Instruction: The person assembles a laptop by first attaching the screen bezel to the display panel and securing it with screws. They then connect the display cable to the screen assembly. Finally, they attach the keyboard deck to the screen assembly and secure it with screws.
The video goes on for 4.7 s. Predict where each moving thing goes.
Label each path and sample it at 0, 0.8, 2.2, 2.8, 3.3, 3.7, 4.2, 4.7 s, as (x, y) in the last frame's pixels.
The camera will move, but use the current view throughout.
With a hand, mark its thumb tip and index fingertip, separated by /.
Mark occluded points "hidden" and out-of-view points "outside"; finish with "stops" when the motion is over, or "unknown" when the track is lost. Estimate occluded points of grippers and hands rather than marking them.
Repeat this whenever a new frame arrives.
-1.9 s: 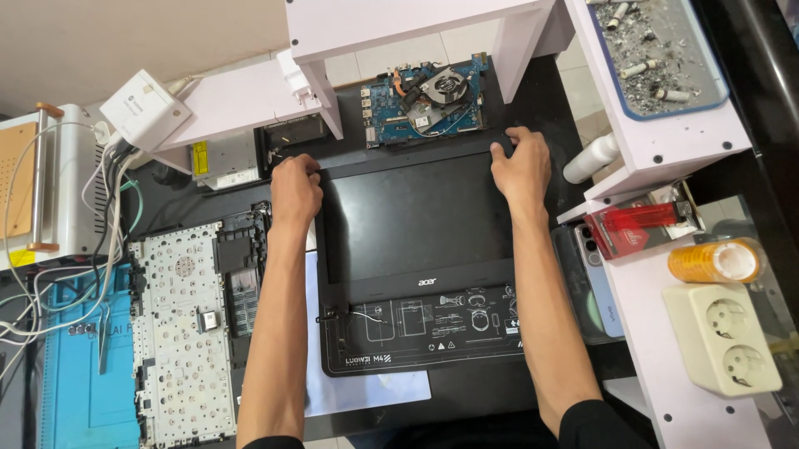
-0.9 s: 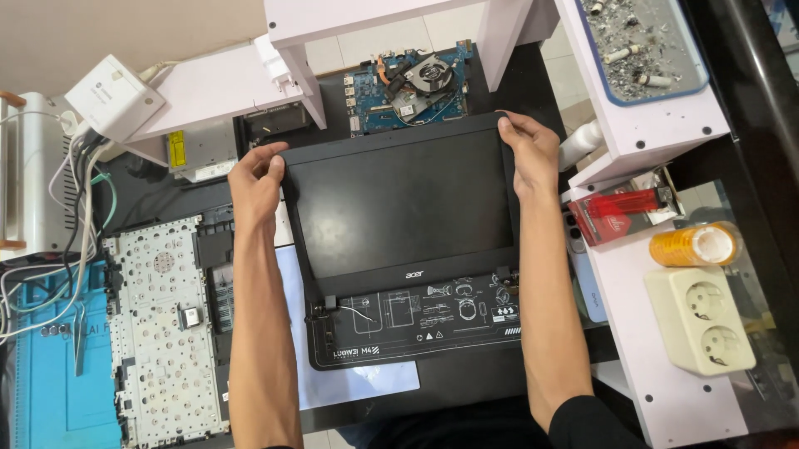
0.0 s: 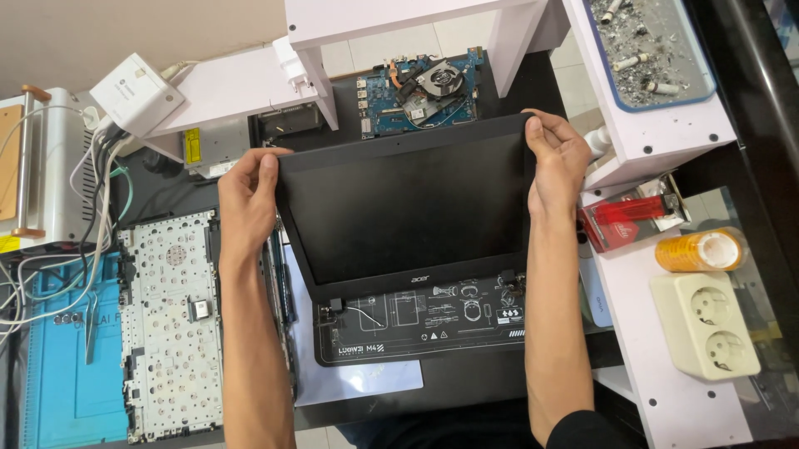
black Acer laptop screen assembly: (409, 210) (400, 231) (399, 230) (403, 232) (407, 231) (408, 230) (408, 227) (401, 231)
left hand: (274, 154)/(290, 156) (294, 187)/(292, 178) (401, 171)/(395, 173) (452, 167)/(430, 172) (473, 160)/(454, 168) (502, 153)/(476, 163) (539, 152)/(506, 159) (513, 158)/(481, 163)
right hand: (529, 120)/(531, 112) (536, 144)/(540, 135) (542, 151)/(543, 141) stops

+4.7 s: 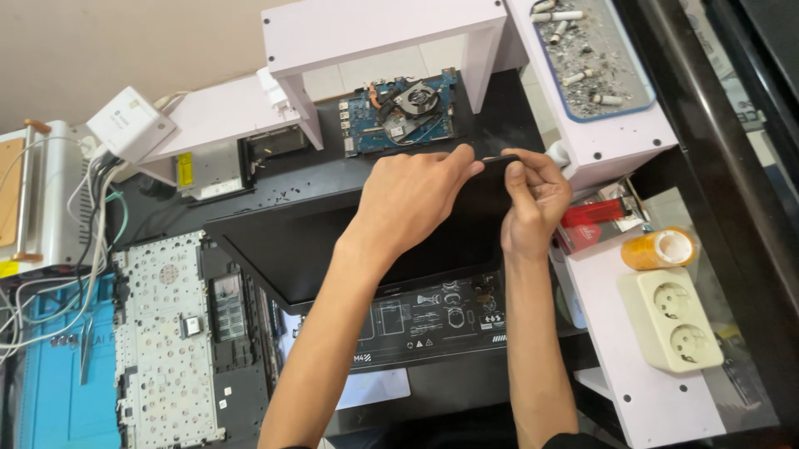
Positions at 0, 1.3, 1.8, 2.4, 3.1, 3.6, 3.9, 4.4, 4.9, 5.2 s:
left hand: (479, 167)/(450, 173) (229, 211)/(236, 216) (205, 226)/(234, 221) (250, 273)/(270, 276) (278, 299)/(285, 298) (279, 296)/(284, 299) (278, 295)/(284, 294) (279, 292)/(281, 291) (246, 309)/(249, 280) (173, 341)/(258, 300)
right hand: (512, 163)/(515, 154) (514, 163)/(514, 155) (515, 167)/(516, 159) (516, 168)/(517, 159) (517, 168)/(518, 157) (511, 199)/(509, 190) (506, 206)/(500, 195) (496, 226)/(490, 223) (495, 231)/(498, 201) (500, 239)/(490, 206)

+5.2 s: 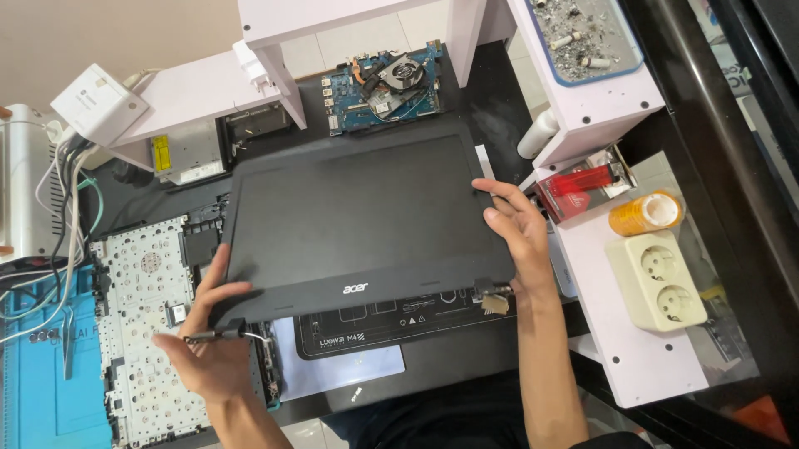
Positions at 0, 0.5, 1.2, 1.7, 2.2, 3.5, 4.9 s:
black Acer laptop screen assembly: (356, 212) (372, 233) (368, 228) (368, 225) (370, 228) (371, 226) (376, 230)
left hand: (152, 333)/(242, 288) (270, 303)/(258, 290) (266, 291)/(249, 278) (265, 285)/(250, 274) (265, 275)/(213, 263) (481, 267)/(470, 257) (490, 265)/(489, 247)
right hand: (488, 215)/(477, 183) (503, 215)/(479, 198) (523, 235)/(483, 223) (504, 236)/(504, 227) (504, 235)/(512, 235) (503, 240)/(509, 237) (495, 261)/(500, 250)

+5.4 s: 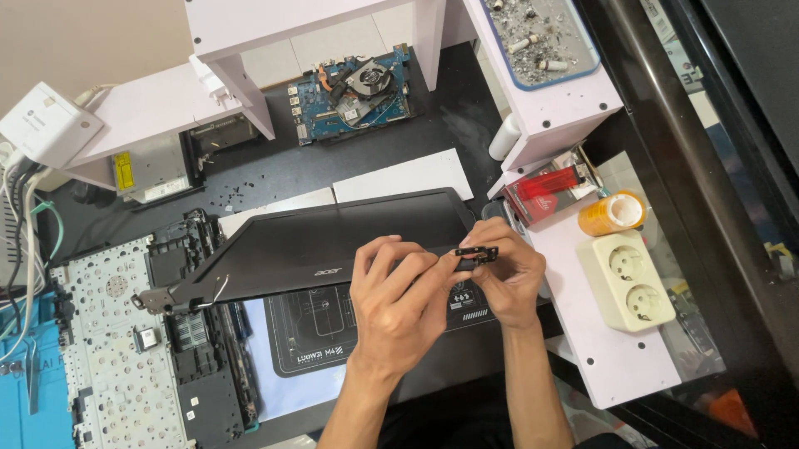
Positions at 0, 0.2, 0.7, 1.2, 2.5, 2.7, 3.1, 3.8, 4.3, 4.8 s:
left hand: (460, 271)/(454, 257) (461, 271)/(455, 257) (464, 274)/(458, 260) (462, 271)/(461, 256) (434, 272)/(428, 253) (440, 270)/(442, 254) (437, 268)/(437, 256) (412, 270)/(422, 255) (405, 270)/(406, 258) (380, 273)/(381, 260)
right hand: (465, 269)/(470, 255) (466, 275)/(469, 259) (472, 275)/(473, 260) (470, 271)/(473, 258) (468, 259)/(479, 254) (467, 259)/(478, 256) (466, 258)/(477, 254) (438, 270)/(451, 253) stops

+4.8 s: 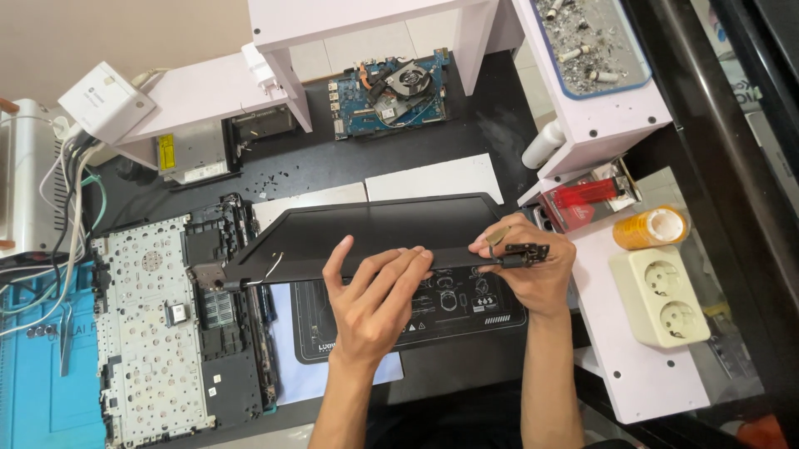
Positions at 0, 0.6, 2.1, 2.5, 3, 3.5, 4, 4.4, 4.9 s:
black Acer laptop screen assembly: (383, 237) (376, 237) (370, 233) (371, 232) (370, 232) (374, 233) (370, 234) (366, 233) (373, 231)
left hand: (421, 265)/(425, 253) (390, 262)/(392, 248) (348, 276)/(346, 261) (313, 279)/(300, 260) (308, 278)/(313, 263) (322, 279)/(308, 267) (297, 279)/(287, 277) (306, 295)/(291, 293) (262, 296)/(258, 286)
right hand: (471, 267)/(489, 252) (455, 281)/(562, 217) (389, 263)/(370, 252) (385, 264)/(369, 253) (382, 264)/(371, 253) (352, 274)/(329, 263) (338, 278)/(326, 267) (326, 280)/(308, 273) (322, 280)/(311, 271)

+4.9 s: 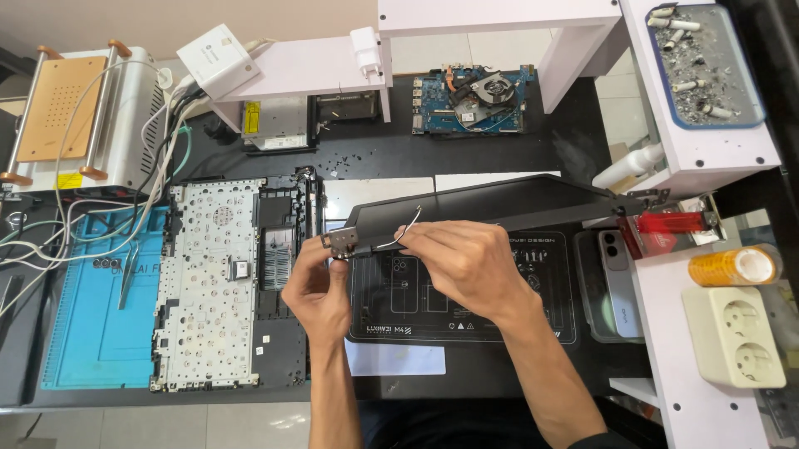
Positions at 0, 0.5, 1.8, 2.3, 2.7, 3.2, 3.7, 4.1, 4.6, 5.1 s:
left hand: (345, 256)/(341, 246) (346, 253)/(344, 246) (352, 265)/(342, 258) (372, 268)/(364, 258) (370, 265)/(365, 260) (367, 267)/(361, 259) (366, 267)/(362, 260) (365, 264)/(361, 257) (368, 266)/(365, 261) (366, 267)/(364, 263)
right hand: (412, 249)/(405, 238) (406, 253)/(400, 237) (398, 256)/(384, 251) (404, 257)/(382, 249) (403, 259)/(381, 249) (391, 264)/(380, 253) (388, 257)/(391, 251) (399, 265)/(396, 260) (400, 270)/(396, 264) (382, 285)/(372, 252)

